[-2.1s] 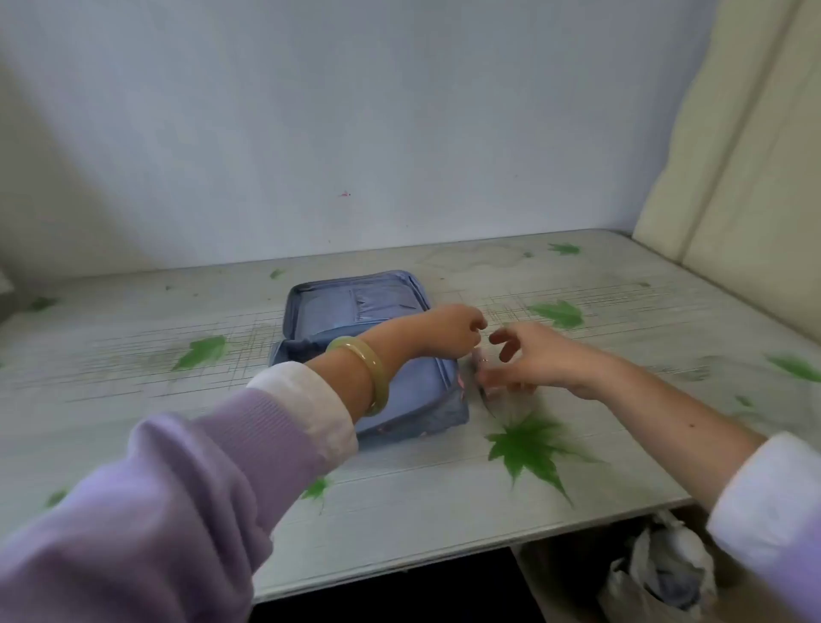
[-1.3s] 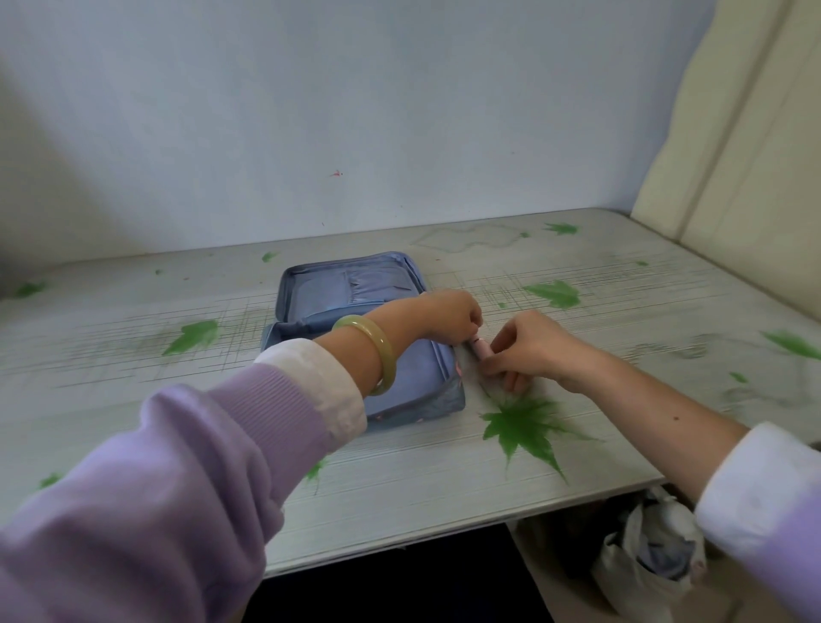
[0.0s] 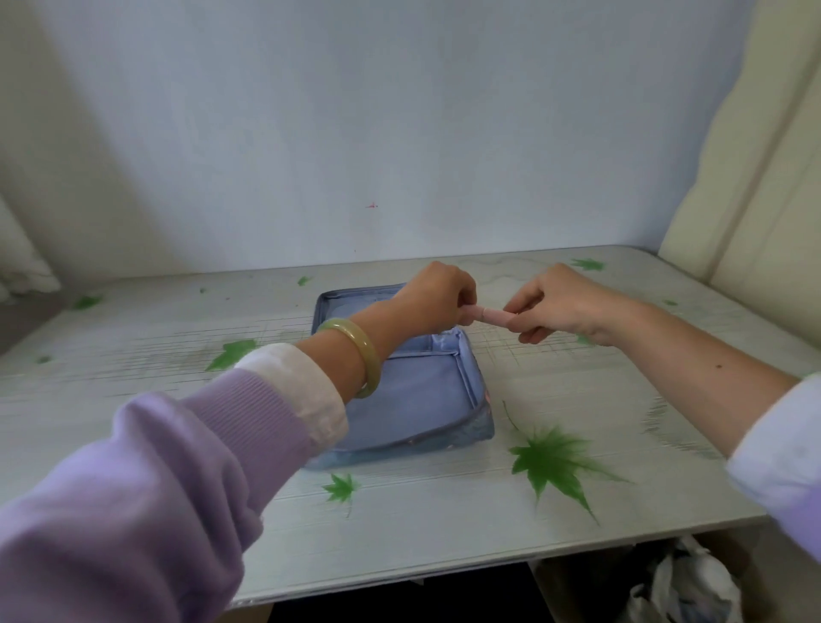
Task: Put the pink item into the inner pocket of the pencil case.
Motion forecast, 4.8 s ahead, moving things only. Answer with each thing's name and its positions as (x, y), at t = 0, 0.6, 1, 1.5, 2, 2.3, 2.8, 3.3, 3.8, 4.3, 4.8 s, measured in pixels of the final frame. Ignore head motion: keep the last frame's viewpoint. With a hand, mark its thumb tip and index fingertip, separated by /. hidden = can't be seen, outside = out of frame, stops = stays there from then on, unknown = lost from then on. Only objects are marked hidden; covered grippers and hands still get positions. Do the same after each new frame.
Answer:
pink tube: (489, 316) (427, 290) (394, 293) (378, 301) (362, 314) (352, 318) (357, 323) (370, 323) (376, 326) (382, 330) (382, 330)
left hand: (471, 313)/(468, 307) (405, 293)/(405, 284) (375, 296)/(373, 288) (360, 307)/(358, 294) (338, 314)/(340, 314) (326, 315)/(325, 316) (332, 319)/(331, 319) (348, 318)/(349, 317) (369, 319)/(366, 317) (359, 305)/(363, 297) (312, 303)/(320, 305)
right hand: (509, 330)/(504, 320) (407, 288)/(434, 296) (406, 295)/(405, 292) (374, 298)/(382, 298) (375, 318)/(374, 304) (368, 320)/(385, 316) (383, 320)/(384, 316) (378, 312)/(380, 310) (380, 314)/(382, 313) (392, 293)/(393, 306) (436, 300)/(441, 304)

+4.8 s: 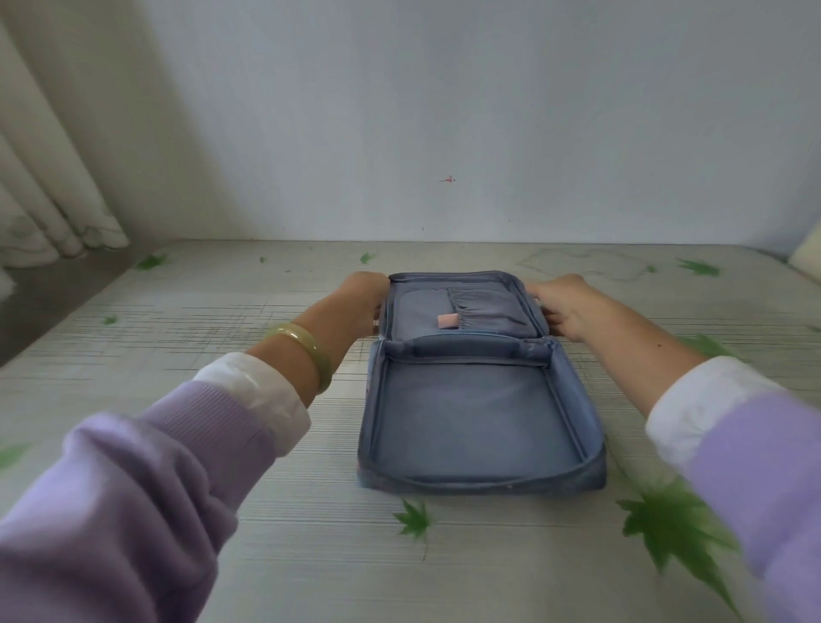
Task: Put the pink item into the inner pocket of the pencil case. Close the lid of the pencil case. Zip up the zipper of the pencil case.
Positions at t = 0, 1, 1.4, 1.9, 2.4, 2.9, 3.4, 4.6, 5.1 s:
blue flamingo-print pencil case: (472, 383) (475, 361) (476, 356) (482, 383) (481, 406) (482, 407) (482, 411) stops
left hand: (382, 289)/(392, 294) (399, 296)/(393, 281) (393, 297)/(394, 276) (395, 325)/(394, 312) (389, 389)/(406, 334) (337, 400)/(412, 368) (536, 305)/(539, 317) (542, 321)/(537, 328) (547, 324)/(539, 330)
right hand: (520, 297)/(526, 303) (528, 296)/(532, 279) (539, 295)/(548, 278) (557, 323)/(570, 313) (577, 389)/(571, 351) (626, 393)/(591, 360) (586, 348)/(564, 328) (568, 345)/(560, 346) (599, 356)/(587, 357)

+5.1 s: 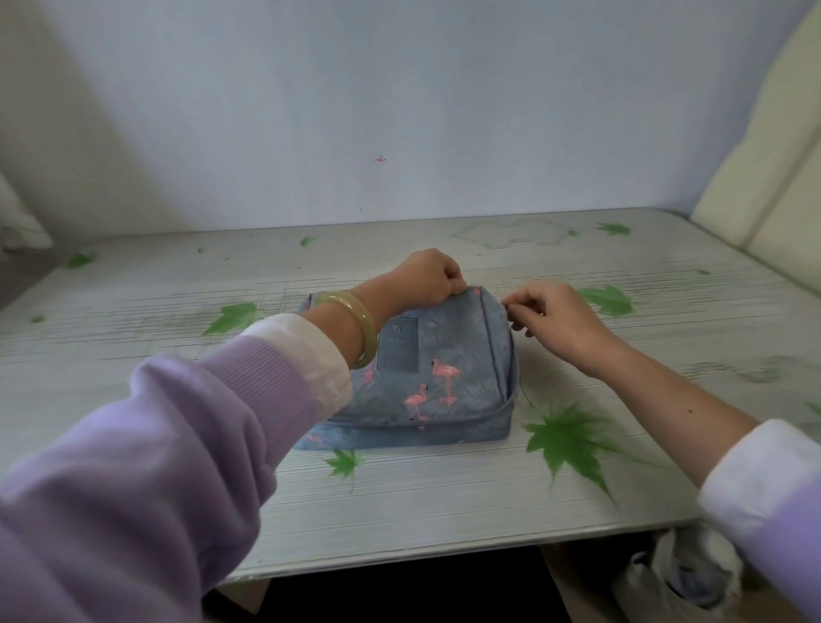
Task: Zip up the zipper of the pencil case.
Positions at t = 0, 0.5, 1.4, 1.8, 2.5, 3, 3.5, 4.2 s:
left hand: (463, 282)/(459, 289) (464, 282)/(458, 291) (463, 280)/(457, 287) (463, 281)/(458, 288) (472, 287)/(498, 285) (499, 347)/(512, 352) (503, 338)/(513, 346) (507, 336)/(518, 344)
right hand: (509, 306)/(499, 308) (517, 322)/(509, 319) (524, 351)/(516, 351) (528, 366)/(519, 364) (528, 380)/(518, 379) (527, 379)/(521, 383) (526, 393)/(525, 400) (499, 413)/(502, 427)

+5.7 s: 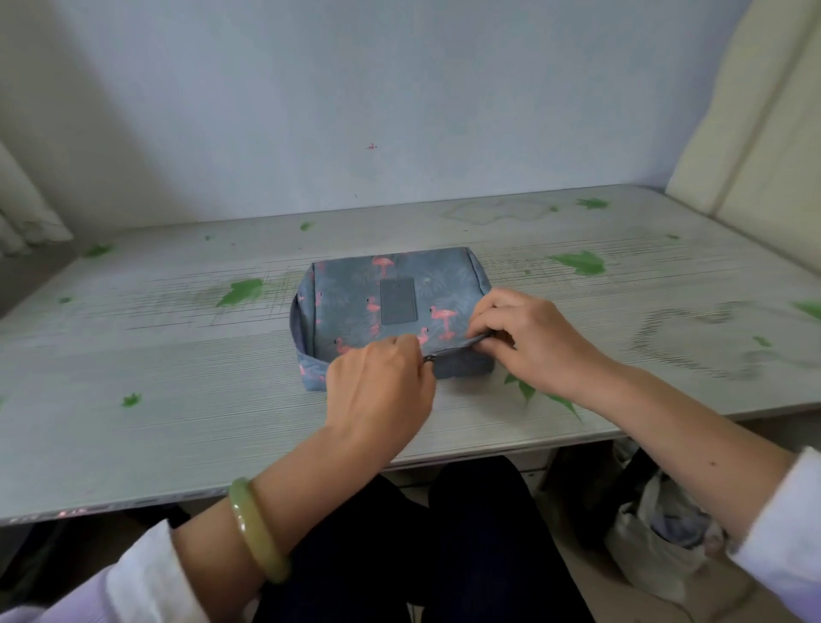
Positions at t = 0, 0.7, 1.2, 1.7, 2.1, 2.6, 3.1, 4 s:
blue flamingo-print pencil case: (393, 316) (389, 295) (383, 291) (378, 293) (379, 293) (375, 290) (379, 292) (382, 294)
left hand: (430, 356)/(412, 366) (404, 316)/(390, 329) (392, 314)/(381, 327) (364, 327)/(351, 342) (327, 328)/(315, 344) (314, 330)/(303, 345) (300, 329)/(289, 344) (270, 291)/(261, 302)
right hand: (479, 345)/(470, 338) (460, 328)/(457, 308) (410, 319)/(414, 316) (401, 331)/(405, 324) (402, 331)/(404, 325) (354, 342)/(364, 318) (335, 324)/(338, 333) (325, 328)/(334, 334)

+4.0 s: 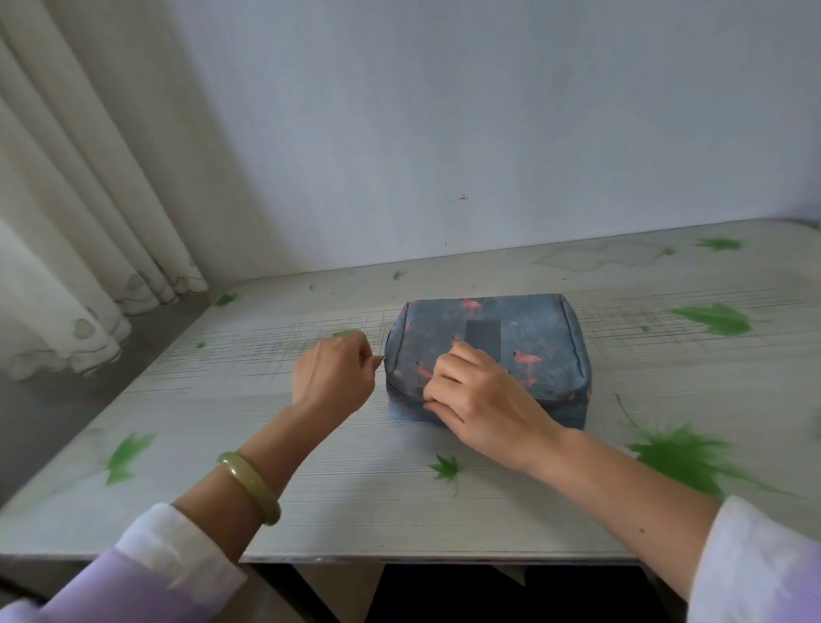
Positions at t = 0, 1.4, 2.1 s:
left hand: (374, 349)/(365, 359) (392, 315)/(389, 324) (410, 307)/(439, 329)
right hand: (430, 394)/(439, 401) (437, 414)/(444, 399) (558, 290)/(534, 309)

